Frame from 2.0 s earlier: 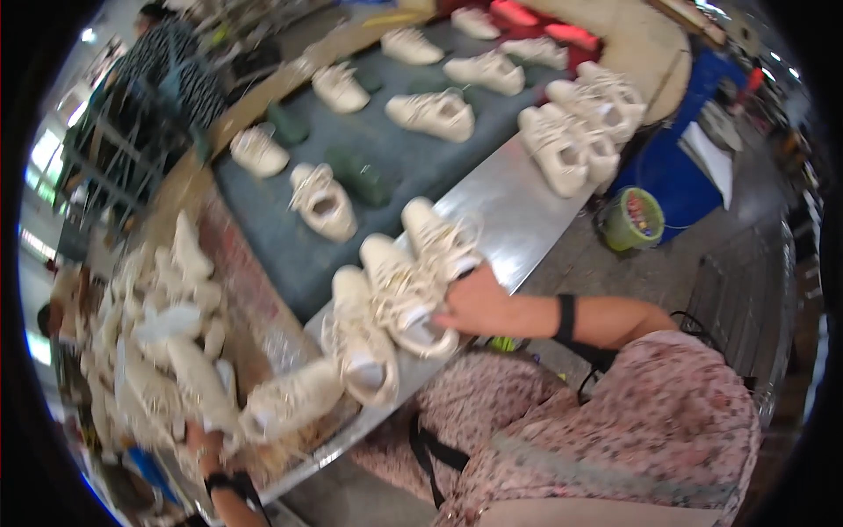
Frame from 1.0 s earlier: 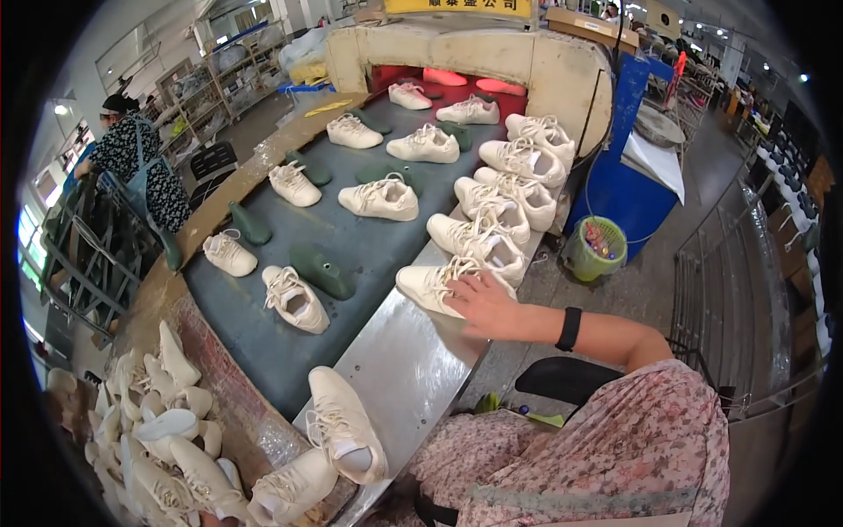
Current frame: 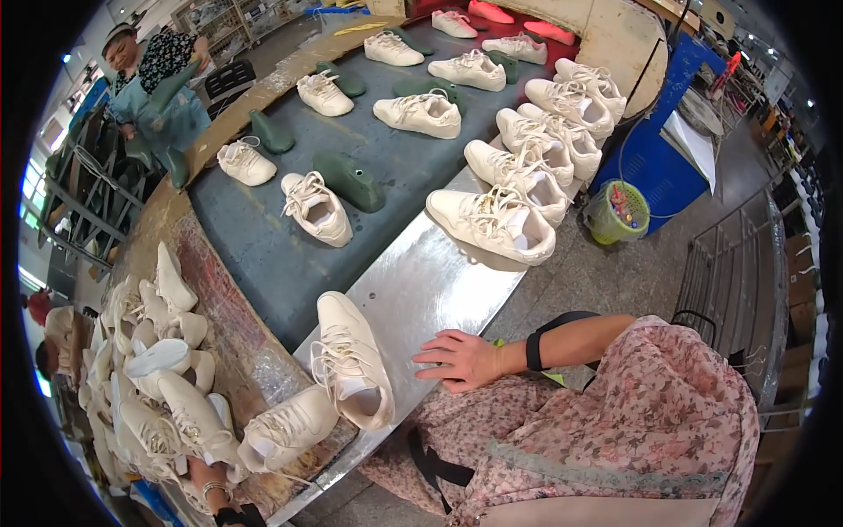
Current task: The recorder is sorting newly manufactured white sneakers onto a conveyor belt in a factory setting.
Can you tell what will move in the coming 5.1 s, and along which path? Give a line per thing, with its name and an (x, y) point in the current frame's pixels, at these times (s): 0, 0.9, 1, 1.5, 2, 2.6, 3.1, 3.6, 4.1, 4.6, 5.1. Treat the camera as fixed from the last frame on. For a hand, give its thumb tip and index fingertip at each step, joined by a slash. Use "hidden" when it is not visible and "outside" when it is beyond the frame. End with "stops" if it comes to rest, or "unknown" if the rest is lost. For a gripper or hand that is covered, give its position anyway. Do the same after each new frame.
white lace-up sneaker: (491, 223) (477, 217) (468, 221) (487, 217) (478, 219) stops
right hand: (450, 381)/(424, 374) (500, 249)/(498, 223) (507, 239)/(509, 212) (535, 201)/(521, 183) (322, 394)/(314, 392) (309, 397)/(318, 390) (309, 395)/(319, 387) (309, 397)/(317, 388) (308, 399)/(317, 392) (309, 398)/(317, 390) (314, 394)/(316, 389)

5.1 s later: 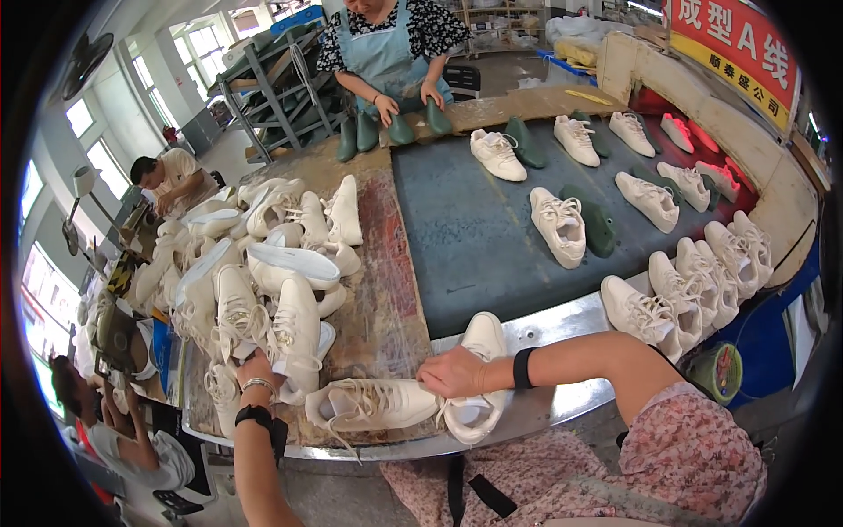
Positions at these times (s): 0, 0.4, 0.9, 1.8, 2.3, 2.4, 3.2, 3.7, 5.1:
white lace-up sneaker: (478, 377) (478, 377) (478, 377) (478, 377) (478, 382) (477, 376) (403, 166) (424, 163) (424, 163)
left hand: (282, 379)/(256, 356) (282, 377)/(257, 354) (282, 377)/(257, 355) (281, 375)/(255, 352) (274, 376)/(255, 352) (276, 385)/(258, 360) (281, 382)/(273, 376) (286, 361)/(279, 358) (282, 380)/(263, 355)
right hand: (429, 382)/(430, 378) (425, 381)/(434, 378) (426, 380)/(434, 378) (429, 381)/(431, 376) (510, 368)/(465, 358) (519, 363)/(486, 340) (420, 192)/(413, 176) (206, 273)/(190, 262) (496, 239)/(471, 256)

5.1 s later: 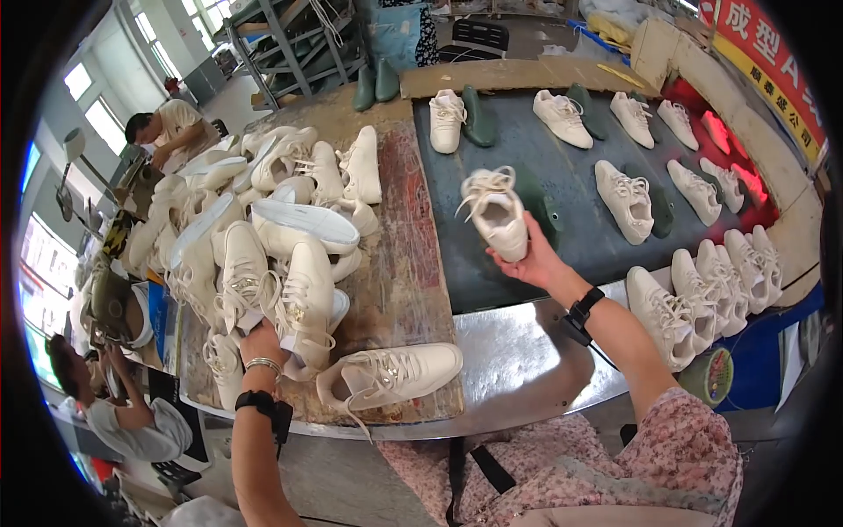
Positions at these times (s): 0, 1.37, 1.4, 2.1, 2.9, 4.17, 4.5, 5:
white lace-up sneaker: (497, 215) (535, 238) (535, 238) (535, 238) (535, 238) (553, 215) (553, 199) (582, 197)
left hand: (283, 354)/(262, 327) (274, 356)/(247, 332) (277, 355)/(250, 331) (281, 351)/(255, 327) (269, 368)/(247, 340) (274, 366)/(253, 344) (278, 358)/(251, 335) (278, 355)/(256, 329)
right hand: (525, 214)/(495, 230) (541, 322)/(541, 299) (543, 323)/(543, 300) (547, 324)/(549, 301) (437, 178)/(434, 169) (558, 257)/(558, 219) (547, 228)/(550, 191) (536, 251)/(531, 227)

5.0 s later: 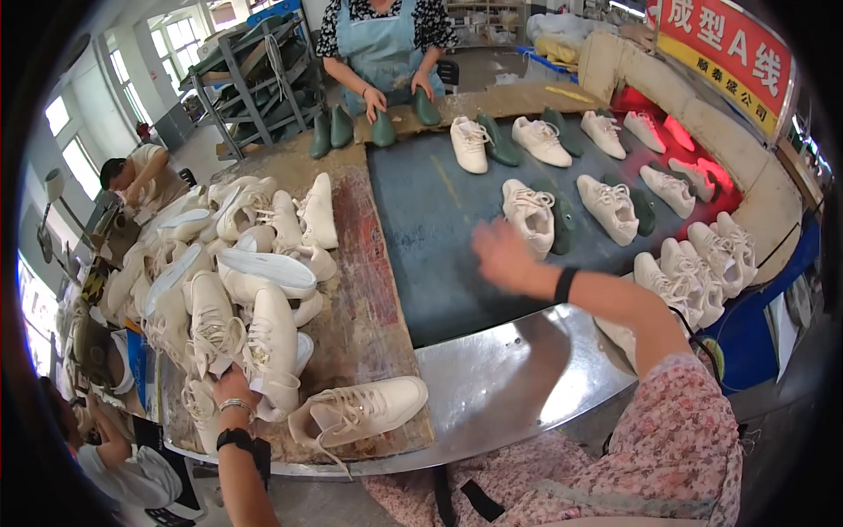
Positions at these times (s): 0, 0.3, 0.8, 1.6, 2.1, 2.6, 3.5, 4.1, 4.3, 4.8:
white lace-up sneaker: (319, 211) (319, 211) (319, 211) (319, 211) (311, 210) (375, 210) (336, 248) (380, 165) (389, 158) (389, 158)
left hand: (255, 399)/(232, 374) (251, 393)/(227, 369) (257, 395)/(230, 372) (264, 395)/(237, 373) (260, 408)/(243, 387) (255, 411)/(239, 387) (259, 408)/(239, 385) (259, 407)/(249, 401) (256, 399)/(248, 393) (263, 395)/(256, 391)
right hand: (491, 274)/(482, 251) (477, 388)/(463, 375) (481, 389)/(466, 376) (455, 340)/(448, 336) (304, 231)/(326, 193) (411, 195)/(399, 198) (329, 261)/(340, 217) (392, 175)/(388, 154) (325, 156)/(314, 149) (233, 188)/(221, 176)

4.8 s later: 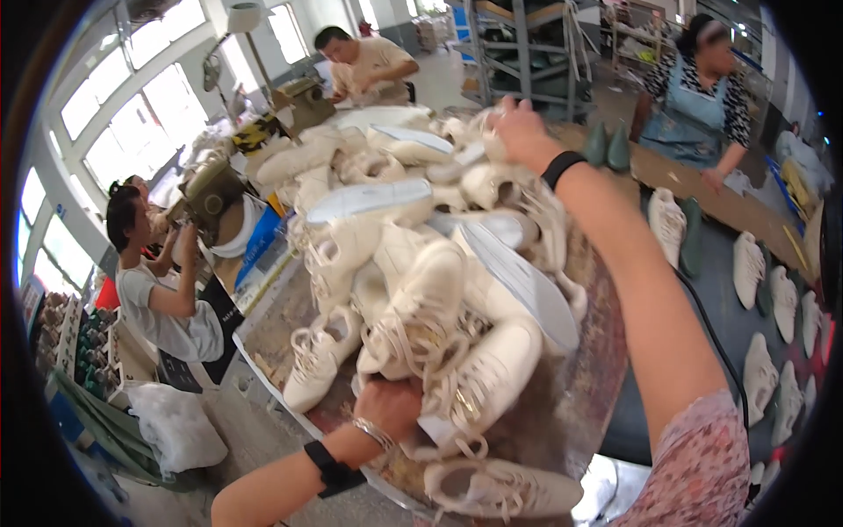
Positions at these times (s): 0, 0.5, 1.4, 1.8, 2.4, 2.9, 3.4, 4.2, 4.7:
white lace-up sneaker: (487, 132) (678, 359) (688, 353) stops
white lace-up sneaker: (545, 221) (545, 221) (538, 220) (591, 285) (670, 411) (609, 492) (603, 496) stops
white lace-up sneaker: (498, 184) (498, 184) (498, 184) (496, 173) (698, 332) (695, 312) (661, 269) (661, 489) hidden
left hand: (409, 402)/(403, 391) (394, 382)/(389, 355) (413, 385)/(407, 372) (412, 402)/(410, 389) (402, 375)/(400, 361) (397, 379)/(393, 352) (385, 392)/(382, 374) (406, 371)/(395, 330) (413, 381)/(400, 353)
right hand: (506, 147)/(495, 123) (658, 401)/(683, 379) (554, 237)/(549, 225) (518, 162)/(516, 151) (698, 427)/(678, 413) (639, 506)/(616, 492) (679, 286)/(681, 241) (676, 495)/(663, 490) unknown

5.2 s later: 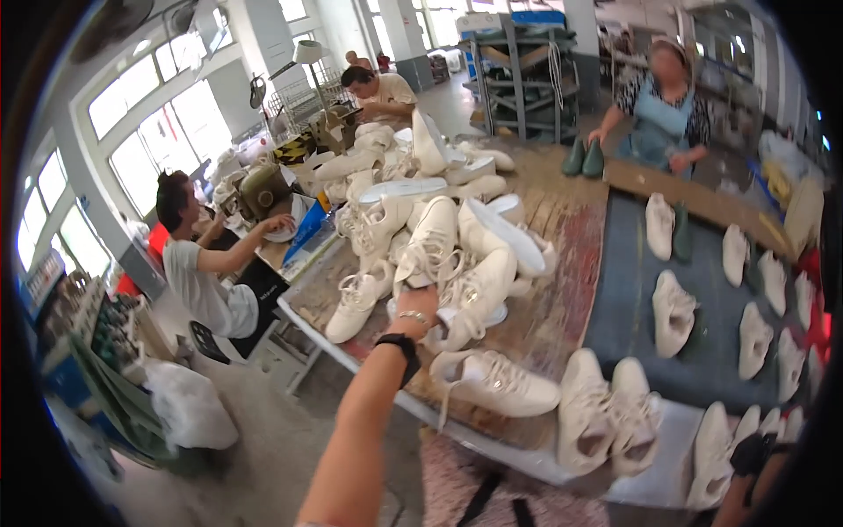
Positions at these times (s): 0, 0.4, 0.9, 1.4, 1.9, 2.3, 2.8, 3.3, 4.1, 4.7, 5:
white lace-up sneaker: (585, 410) (585, 410) (585, 410) (585, 410) (589, 397) (587, 416) (619, 399) (789, 420) hidden hidden hidden
white lace-up sneaker: (634, 414) (634, 414) (640, 407) (640, 410) (637, 392) (641, 389) (667, 382) hidden hidden hidden hidden
left hand: (429, 312)/(423, 294) (448, 304)/(441, 280) (436, 309)/(432, 283) (425, 309)/(421, 282) (426, 307)/(421, 276) (424, 304)/(420, 274) (417, 303)/(413, 268) (419, 297)/(414, 264) (413, 300)/(412, 270) (422, 305)/(419, 278) (427, 314)/(425, 290)

